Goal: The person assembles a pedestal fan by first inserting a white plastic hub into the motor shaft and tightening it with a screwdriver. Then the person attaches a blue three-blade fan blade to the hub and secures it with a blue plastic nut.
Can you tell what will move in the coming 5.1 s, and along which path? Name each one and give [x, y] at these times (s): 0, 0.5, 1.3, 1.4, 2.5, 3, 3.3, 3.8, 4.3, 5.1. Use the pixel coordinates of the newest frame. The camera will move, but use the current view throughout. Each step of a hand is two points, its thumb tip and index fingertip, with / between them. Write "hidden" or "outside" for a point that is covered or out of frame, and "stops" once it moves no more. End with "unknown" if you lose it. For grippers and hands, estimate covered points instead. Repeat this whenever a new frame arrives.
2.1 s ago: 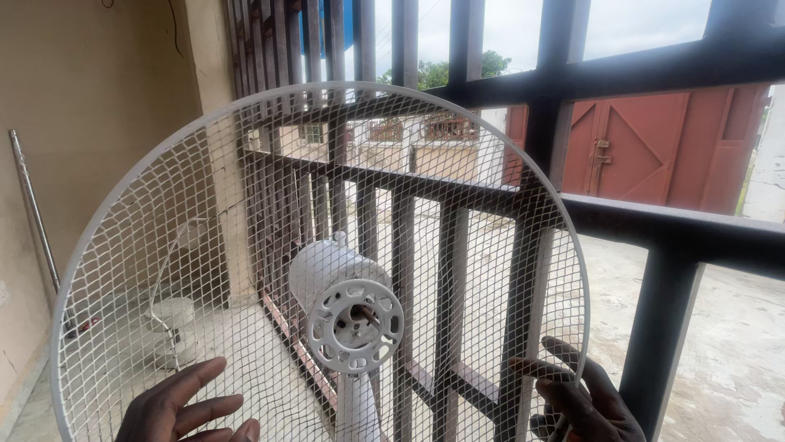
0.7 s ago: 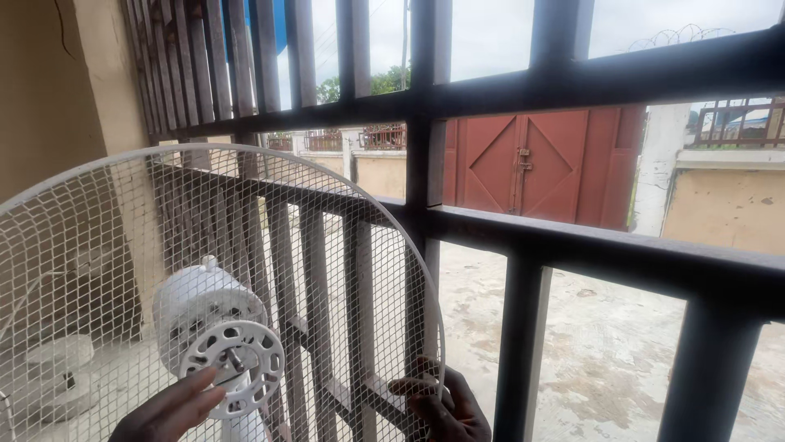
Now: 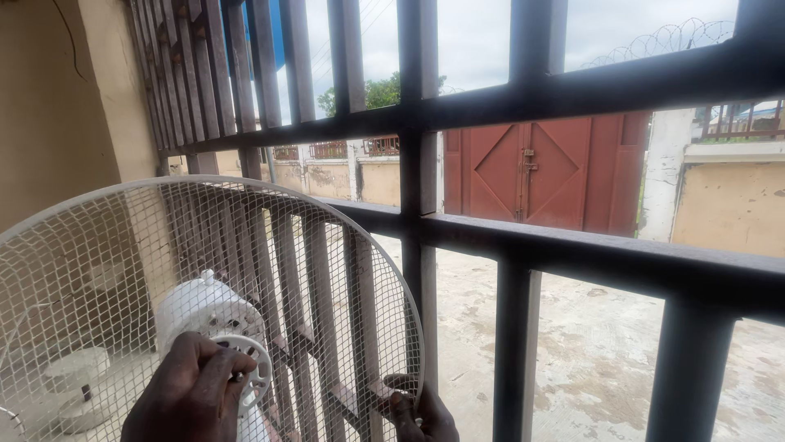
white wire mesh fan guard: [202, 338] [191, 345] [208, 336] [206, 338] [186, 347] [183, 346] [187, 343] [188, 341] stops
left hand: [254, 385]/[248, 367] [248, 382]/[238, 364] [241, 382]/[237, 361] [234, 385]/[231, 367] [209, 395]/[227, 375] [201, 414]/[229, 389] [199, 418]/[227, 390] [204, 429]/[226, 396] [210, 423]/[239, 383] [215, 425]/[241, 387]
right hand: [399, 391]/[395, 376] [352, 354]/[379, 305] [266, 381]/[270, 347] [261, 382]/[271, 345] [237, 406]/[243, 355] [219, 434]/[226, 347] [228, 434]/[223, 344] [240, 416]/[215, 353] [230, 411]/[223, 348] [249, 413]/[225, 326]

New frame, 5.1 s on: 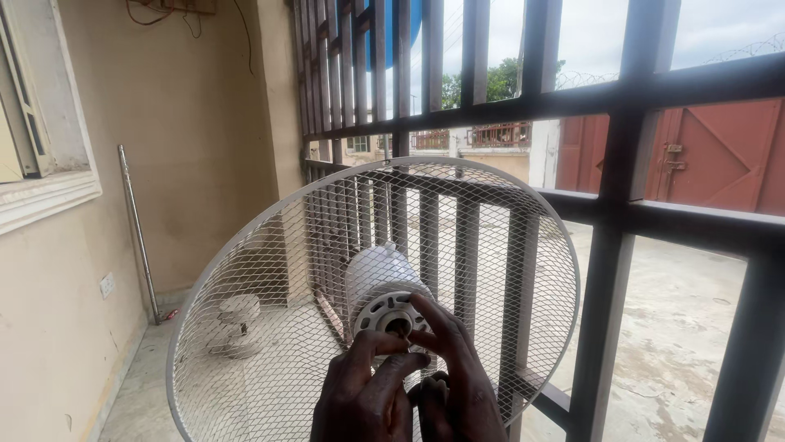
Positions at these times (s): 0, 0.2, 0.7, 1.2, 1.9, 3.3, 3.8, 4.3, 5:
white plastic ring nut: hidden hidden hidden hidden hidden hidden [455, 420] [428, 371] [400, 357]
left hand: [397, 385]/[420, 356] [402, 376]/[419, 362] [404, 396]/[416, 363] [399, 400]/[404, 363] [405, 398]/[408, 374] [392, 408]/[393, 366] [432, 436]/[431, 417] [418, 393]/[409, 374] [384, 372]/[385, 360]
right hand: [432, 381]/[416, 297] [433, 371]/[422, 295] [445, 393]/[416, 312] [436, 400]/[409, 316] [412, 392]/[414, 311] [412, 389]/[409, 329] [457, 362]/[449, 343] [457, 347]/[438, 331] [404, 381]/[407, 353]

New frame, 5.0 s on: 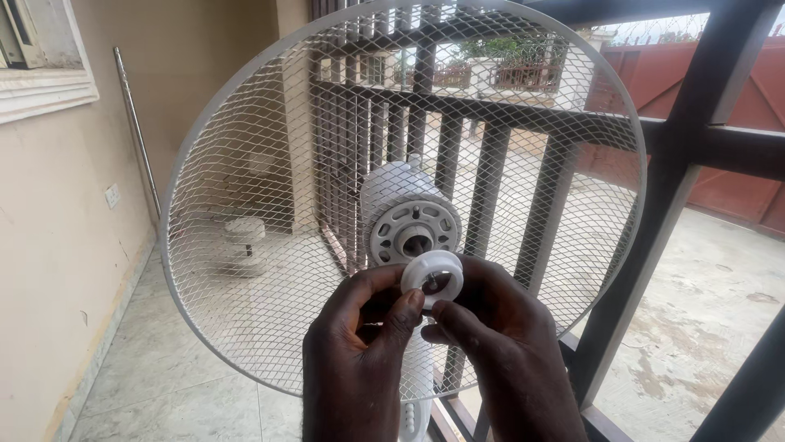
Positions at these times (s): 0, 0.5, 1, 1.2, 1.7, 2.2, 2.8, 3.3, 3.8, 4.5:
white wire mesh fan guard: [402, 203] [404, 200] [437, 219] [458, 216] [455, 222] [445, 227] [395, 228] [367, 213] [403, 218] [399, 208]
white plastic ring nut: [433, 279] [450, 300] [467, 286] [459, 281] [434, 276] [437, 280] [443, 292] [438, 293] [430, 294] [432, 299]
left hand: [416, 292]/[415, 280] [457, 323]/[424, 243] [458, 334]/[429, 240] [471, 328]/[435, 234] [435, 295]/[443, 269] [438, 286]/[449, 271] [443, 299]/[450, 280] [428, 298]/[435, 278] [421, 295]/[429, 276] [421, 291]/[432, 281]
right hand: [438, 303]/[439, 276] [454, 291]/[440, 270] [469, 281]/[477, 266] [470, 274]/[477, 262] [465, 277]/[463, 259] [630, 279]/[637, 272] [572, 315]/[561, 330] [572, 302]/[569, 320] [608, 287]/[601, 297] [615, 271]/[612, 273]

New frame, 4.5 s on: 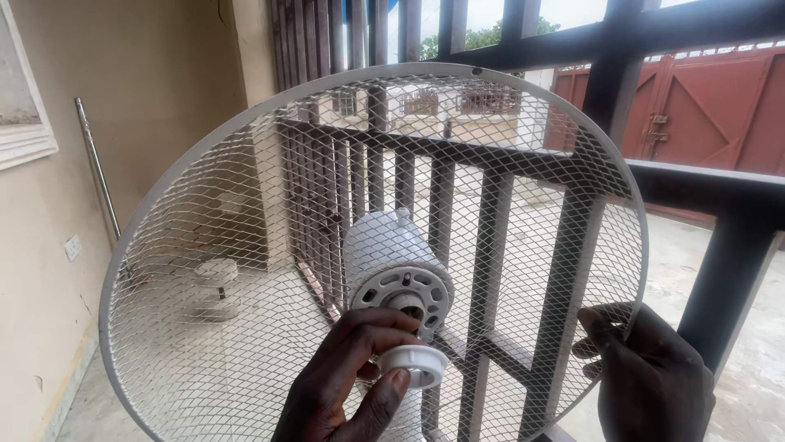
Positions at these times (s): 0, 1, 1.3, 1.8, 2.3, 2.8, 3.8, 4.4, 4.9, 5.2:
white wire mesh fan guard: [374, 264] [376, 283] [382, 281] [389, 270] [389, 269] [407, 279] [390, 273] [372, 280] [374, 282] [378, 293]
white plastic ring nut: [412, 366] [409, 361] [408, 359] [414, 376] [419, 377] [427, 369] [423, 375] [423, 353] [411, 348] [417, 345]
left hand: [399, 360]/[411, 344] [399, 360]/[404, 346] [396, 357]/[401, 345] [403, 368]/[406, 361] [408, 372]/[408, 366] [419, 369]/[421, 354] [416, 377]/[420, 360] [407, 357]/[412, 334] [409, 350]/[408, 320] [422, 352]/[425, 319]
right hand: [593, 316]/[590, 317] [560, 304]/[606, 267] [597, 300]/[591, 308] [619, 293]/[614, 306] [611, 297]/[632, 298] [489, 312]/[499, 291] [438, 349]/[433, 285] [401, 374]/[427, 288] [392, 389]/[419, 289] [432, 401]/[421, 287]

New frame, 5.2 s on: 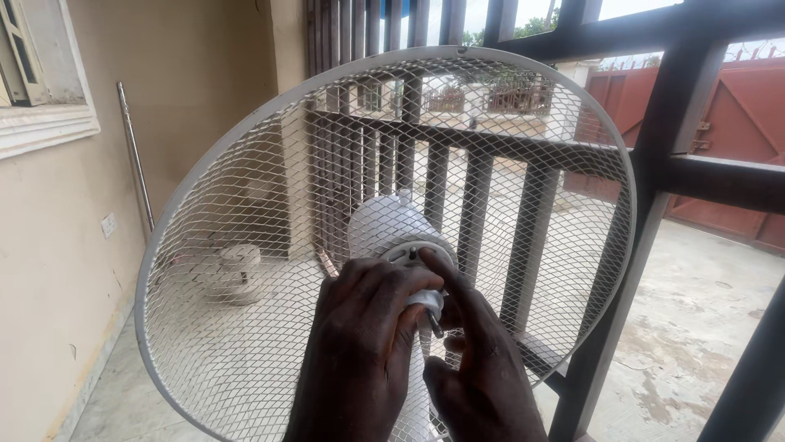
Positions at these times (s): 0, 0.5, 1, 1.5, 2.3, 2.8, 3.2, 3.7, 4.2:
white plastic ring nut: [424, 303] [425, 282] [429, 272] [430, 274] [419, 275] [414, 275] [413, 277] [412, 278] [419, 278]
left hand: [429, 310]/[432, 280] [424, 286]/[425, 260] [420, 267]/[418, 251] [429, 309]/[430, 255] [415, 314]/[463, 248] [406, 334]/[384, 301] [398, 330]/[390, 268] [417, 328]/[425, 276] [402, 331]/[403, 269]
right hand: [438, 362]/[432, 255] [422, 323]/[456, 274] [430, 309]/[444, 312] [430, 308]/[444, 310] [433, 310]/[447, 310] [430, 309]/[442, 310] [426, 314]/[436, 314] [424, 321]/[430, 315] [429, 324]/[437, 324]

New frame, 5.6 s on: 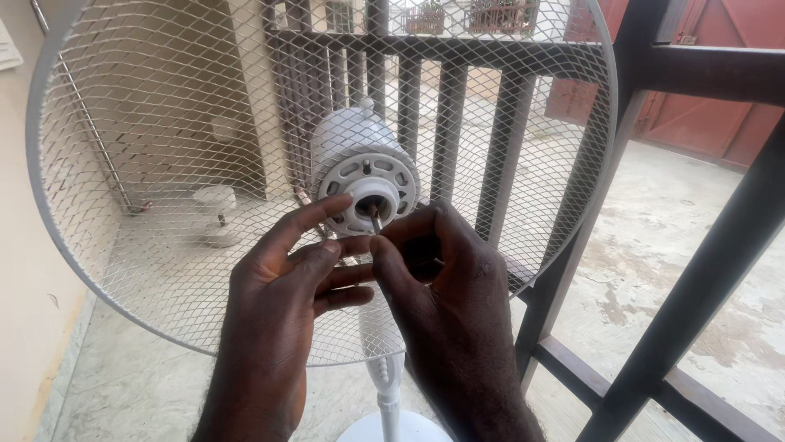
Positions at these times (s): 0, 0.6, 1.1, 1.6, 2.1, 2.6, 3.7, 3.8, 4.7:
left hand: [327, 244]/[350, 205] [299, 232]/[326, 201] [322, 230]/[338, 224] [299, 218]/[315, 201] [315, 225]/[333, 221] [324, 233]/[323, 242] [311, 207]/[316, 204] [317, 224]/[324, 235] [303, 212]/[314, 214]

